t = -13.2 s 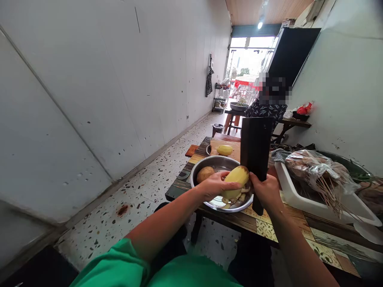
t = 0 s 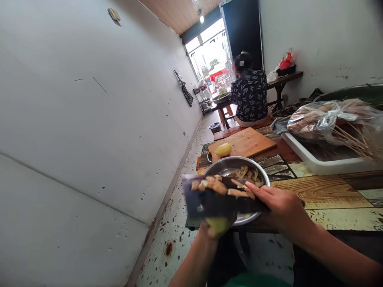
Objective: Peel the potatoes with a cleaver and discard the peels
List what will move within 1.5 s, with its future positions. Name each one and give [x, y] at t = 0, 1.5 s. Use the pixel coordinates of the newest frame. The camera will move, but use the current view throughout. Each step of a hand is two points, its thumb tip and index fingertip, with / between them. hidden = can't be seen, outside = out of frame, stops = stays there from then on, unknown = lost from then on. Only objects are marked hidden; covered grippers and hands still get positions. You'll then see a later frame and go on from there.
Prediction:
dark cleaver with wooden handle: [224, 199] [257, 197]
long yellow potato: [218, 224] [243, 143]
left hand: [210, 191]/[224, 191] [247, 146]/[242, 140]
right hand: [261, 196]/[247, 184] [288, 194]/[272, 190]

